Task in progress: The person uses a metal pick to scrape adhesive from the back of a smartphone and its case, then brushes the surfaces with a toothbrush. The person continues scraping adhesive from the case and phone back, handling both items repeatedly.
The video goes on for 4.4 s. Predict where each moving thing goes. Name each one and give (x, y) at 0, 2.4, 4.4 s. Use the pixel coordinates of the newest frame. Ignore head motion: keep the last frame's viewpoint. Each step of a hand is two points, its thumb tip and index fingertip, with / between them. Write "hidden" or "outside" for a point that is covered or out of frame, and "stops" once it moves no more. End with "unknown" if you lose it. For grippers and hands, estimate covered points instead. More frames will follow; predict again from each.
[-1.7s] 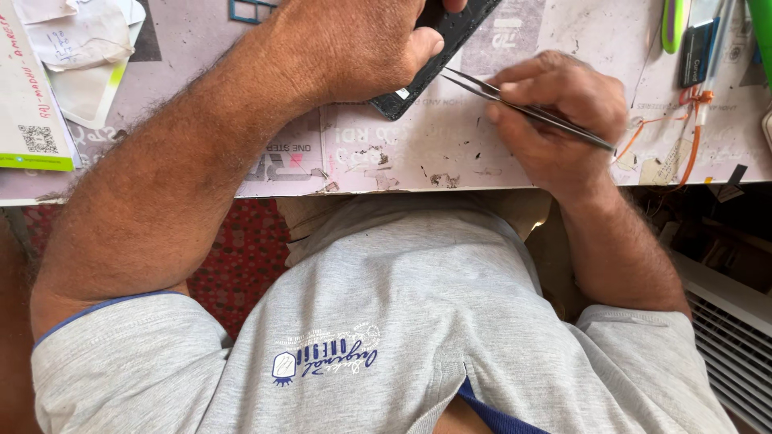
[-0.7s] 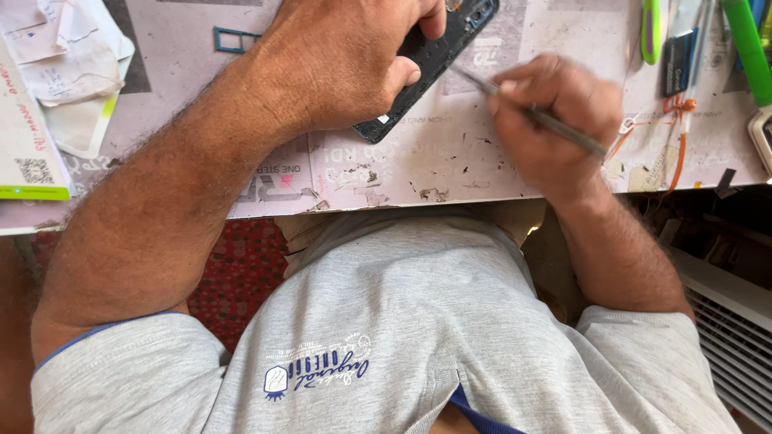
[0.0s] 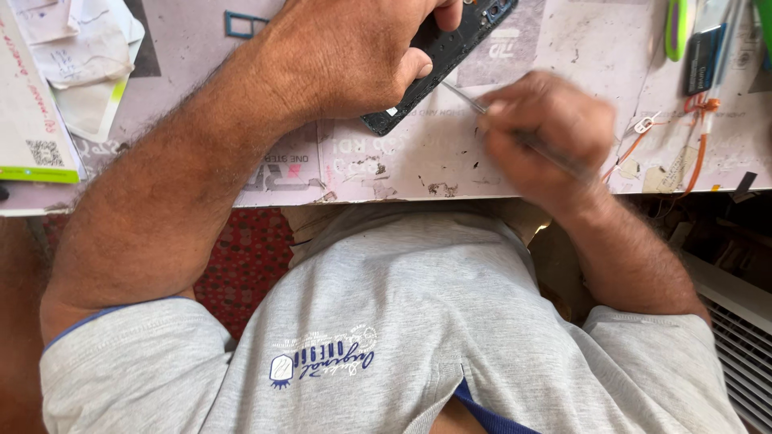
metal tweezers: (521, 133) (491, 88) (630, 62)
left hand: (431, 68)/(444, 21) (438, 43)/(439, 7) unknown
right hand: (504, 83)/(518, 102) (495, 85)/(508, 82) (623, 67)/(631, 57)

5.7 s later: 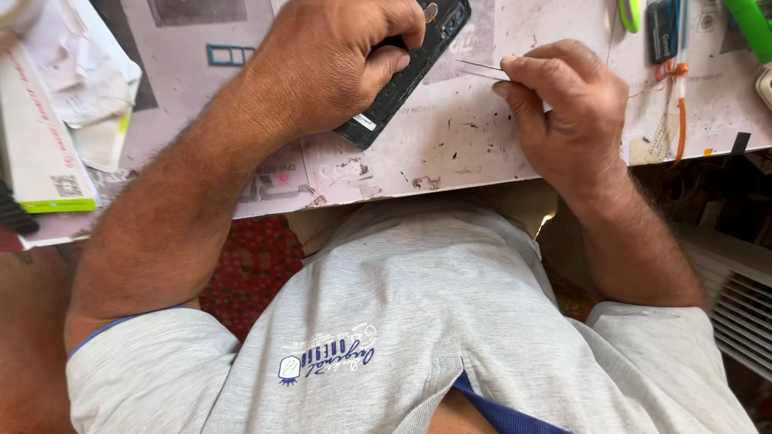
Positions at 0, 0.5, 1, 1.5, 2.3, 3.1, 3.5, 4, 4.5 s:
phone back cover, black inside and blue outside: (405, 68) (407, 41) (405, 42) (409, 39) (410, 39) (406, 37) (412, 43) (419, 48) (420, 50)
metal tweezers: (502, 72) (464, 57) (468, 61) (466, 66) (472, 57) (470, 55) (447, 78) (430, 107) (438, 95)
left hand: (406, 59)/(410, 42) (413, 59)/(408, 21) (414, 57)/(410, 21) (416, 56)/(413, 20) (415, 55)/(413, 16) (417, 50)/(416, 11) unknown
right hand: (503, 81)/(515, 71) (478, 65)/(484, 63) (479, 60)/(486, 68) (488, 59)/(486, 60) (486, 57)/(490, 73) (477, 71)/(482, 82) (461, 89)/(460, 91) (451, 100)/(451, 101) (450, 99)/(454, 100)

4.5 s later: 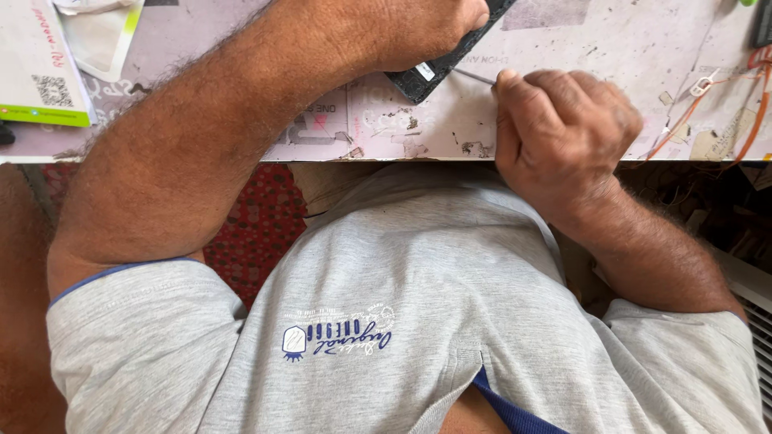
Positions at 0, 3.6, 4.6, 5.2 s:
right hand: (501, 87)/(502, 88) (504, 79)/(510, 98) (500, 90)/(506, 101) (496, 98)/(498, 107)

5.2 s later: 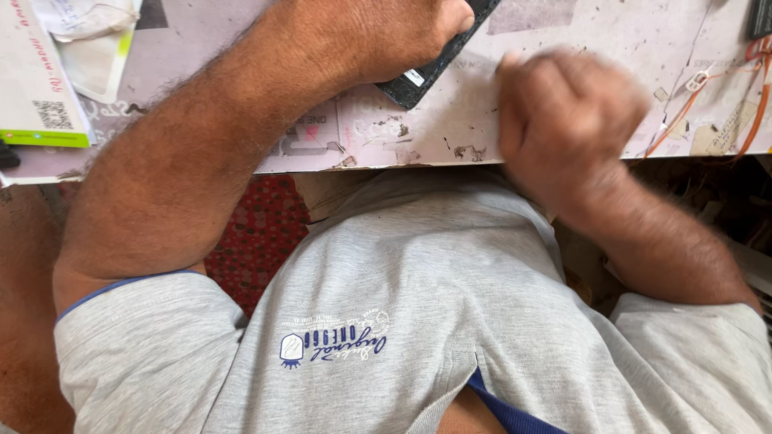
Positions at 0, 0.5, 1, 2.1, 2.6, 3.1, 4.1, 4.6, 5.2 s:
phone back cover, black inside and blue outside: (454, 34) (461, 23) (462, 16) (457, 16) (456, 19) (455, 18) outside outside outside
metal tweezers: hidden hidden (488, 73) hidden (525, 27) (486, 73) (551, 24) outside outside
left hand: (442, 26)/(432, 17) (459, 22)/(425, 8) (454, 21)/outside (454, 27)/outside (457, 32)/outside (456, 34)/outside unknown
right hand: (482, 98)/(486, 106) (506, 74)/(509, 107) (517, 50)/(523, 84) (533, 39)/(533, 62) (533, 43)/(532, 77) (528, 61)/(526, 89) (556, 38)/(563, 58) (608, 7)/(609, 19) outside

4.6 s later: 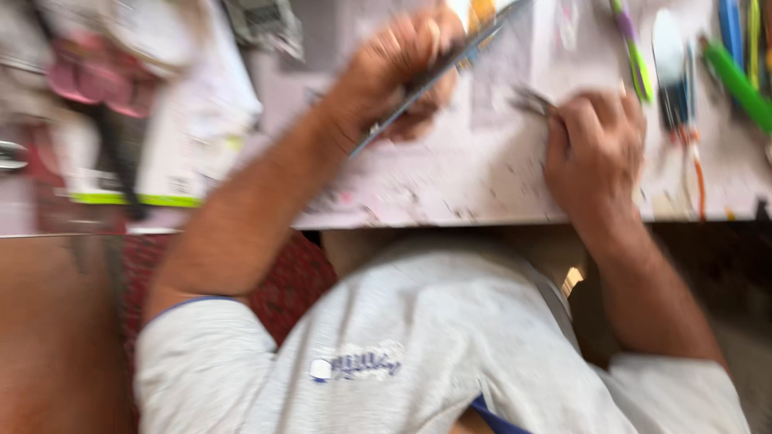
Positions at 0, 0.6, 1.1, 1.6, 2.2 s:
phone back cover, black inside and blue outside: (439, 70) (402, 47) (496, 98) (489, 88) (488, 91)
metal tweezers: (543, 105) (538, 93) (579, 118) (598, 126) (601, 133)
left hand: (424, 32)/(450, 51) outside/(426, 42) (482, 95)/(462, 90) (478, 85)/(465, 81) (477, 84)/(465, 83)
right hand: (560, 118)/(561, 126) (551, 108)/(551, 108) (544, 108)/(519, 127) (503, 114)/(494, 117) (495, 118)/(492, 109)

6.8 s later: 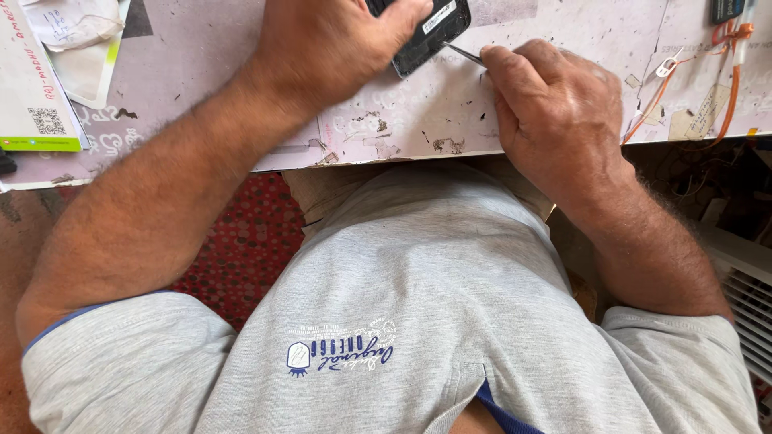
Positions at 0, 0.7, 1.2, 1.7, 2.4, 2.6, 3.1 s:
metal tweezers: (478, 60) (465, 69) (462, 70) (461, 88) (460, 86) (461, 80) (460, 78)
right hand: (494, 74)/(491, 58) (477, 74)/(482, 69) (476, 72)/(478, 67) (481, 72)/(490, 88) (473, 74)/(478, 74) (476, 77)/(480, 77) (479, 70)/(486, 78)

